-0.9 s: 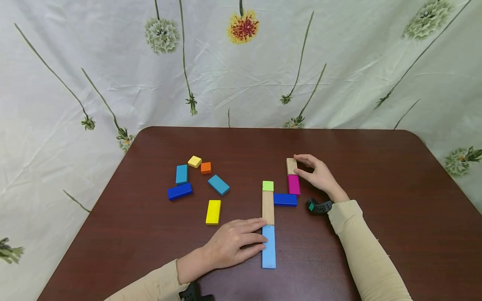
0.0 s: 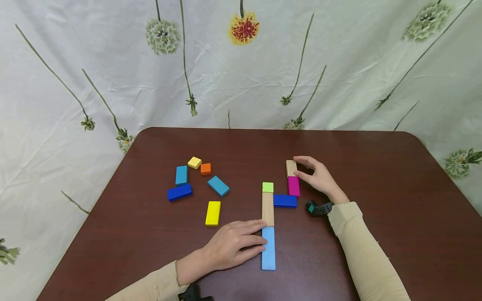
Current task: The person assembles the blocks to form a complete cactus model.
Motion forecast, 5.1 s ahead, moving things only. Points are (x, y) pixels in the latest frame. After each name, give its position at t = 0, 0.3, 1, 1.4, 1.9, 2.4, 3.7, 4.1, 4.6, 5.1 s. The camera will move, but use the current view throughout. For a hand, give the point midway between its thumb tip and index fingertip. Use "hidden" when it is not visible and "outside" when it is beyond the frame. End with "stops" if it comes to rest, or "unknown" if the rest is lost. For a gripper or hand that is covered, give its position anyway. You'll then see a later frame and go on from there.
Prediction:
long yellow block: (213, 213) (213, 213) (213, 213) (213, 213) (214, 214) (215, 212) (238, 185) (257, 168) (268, 164) (268, 170)
right hand: (285, 165) (285, 164) (290, 178) (276, 203) (264, 224) (263, 226) (260, 229) stops

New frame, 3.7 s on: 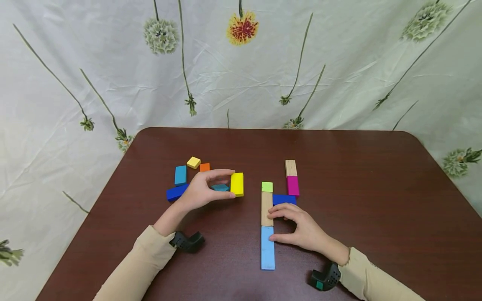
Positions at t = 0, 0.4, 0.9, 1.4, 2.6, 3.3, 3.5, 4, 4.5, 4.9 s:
long yellow block: (237, 185) (256, 168) (267, 164) (267, 170) stops
left hand: (224, 182) (243, 166) (254, 162) (255, 167) stops

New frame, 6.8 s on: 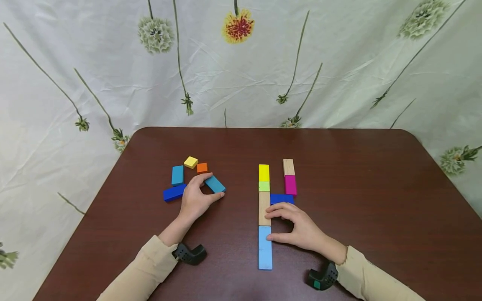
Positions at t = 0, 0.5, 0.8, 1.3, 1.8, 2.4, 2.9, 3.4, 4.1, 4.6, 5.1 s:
teal rectangular block: (215, 185) (225, 175) (232, 165) (251, 153) (258, 152) (259, 153) (262, 155) stops
left hand: (209, 183) (219, 174) (225, 163) (245, 151) (252, 149) (248, 148) (251, 151) (252, 153) (253, 153) (246, 147) (213, 141)

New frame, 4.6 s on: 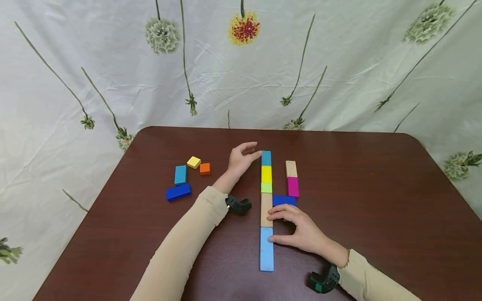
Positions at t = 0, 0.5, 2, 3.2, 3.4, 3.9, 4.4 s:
small orange block: (205, 169) hidden (214, 167) (250, 139) (258, 139) (263, 145) (263, 145)
left hand: (249, 148) (217, 142) (203, 163) (240, 136) (248, 136) (254, 140) (251, 140)

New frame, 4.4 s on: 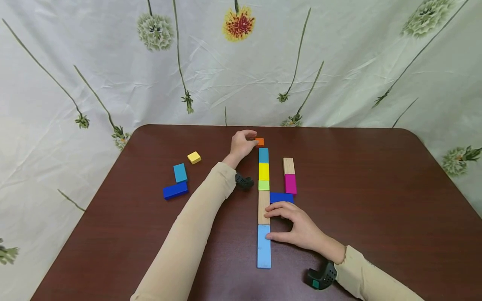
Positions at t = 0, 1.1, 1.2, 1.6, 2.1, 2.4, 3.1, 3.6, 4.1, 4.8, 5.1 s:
dark blue rectangular block: (175, 190) (175, 190) (175, 190) (175, 190) (175, 190) (175, 190) (175, 193) (175, 191) (192, 179) (235, 161) (242, 163)
left hand: (248, 137) (252, 140) (252, 140) (244, 141) (199, 160) (169, 173) (162, 189) (163, 188) (179, 178) (220, 159) (227, 161)

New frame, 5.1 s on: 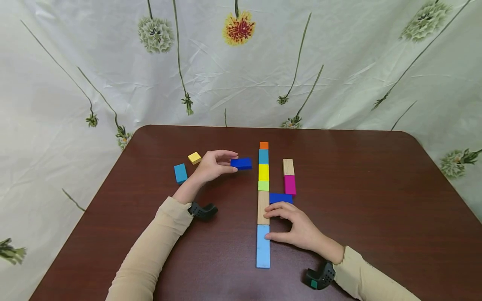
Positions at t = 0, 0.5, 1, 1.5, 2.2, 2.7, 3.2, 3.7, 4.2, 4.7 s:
dark blue rectangular block: (242, 164) (246, 170) stops
teal rectangular block: (181, 173) (181, 173) (181, 173) (181, 173) (181, 173) (181, 173) (180, 176) (179, 174) (187, 163) (207, 153)
left hand: (227, 162) (233, 166) (235, 168) (234, 167) (189, 151) (163, 158) (169, 170) (170, 171) (178, 161) (197, 151)

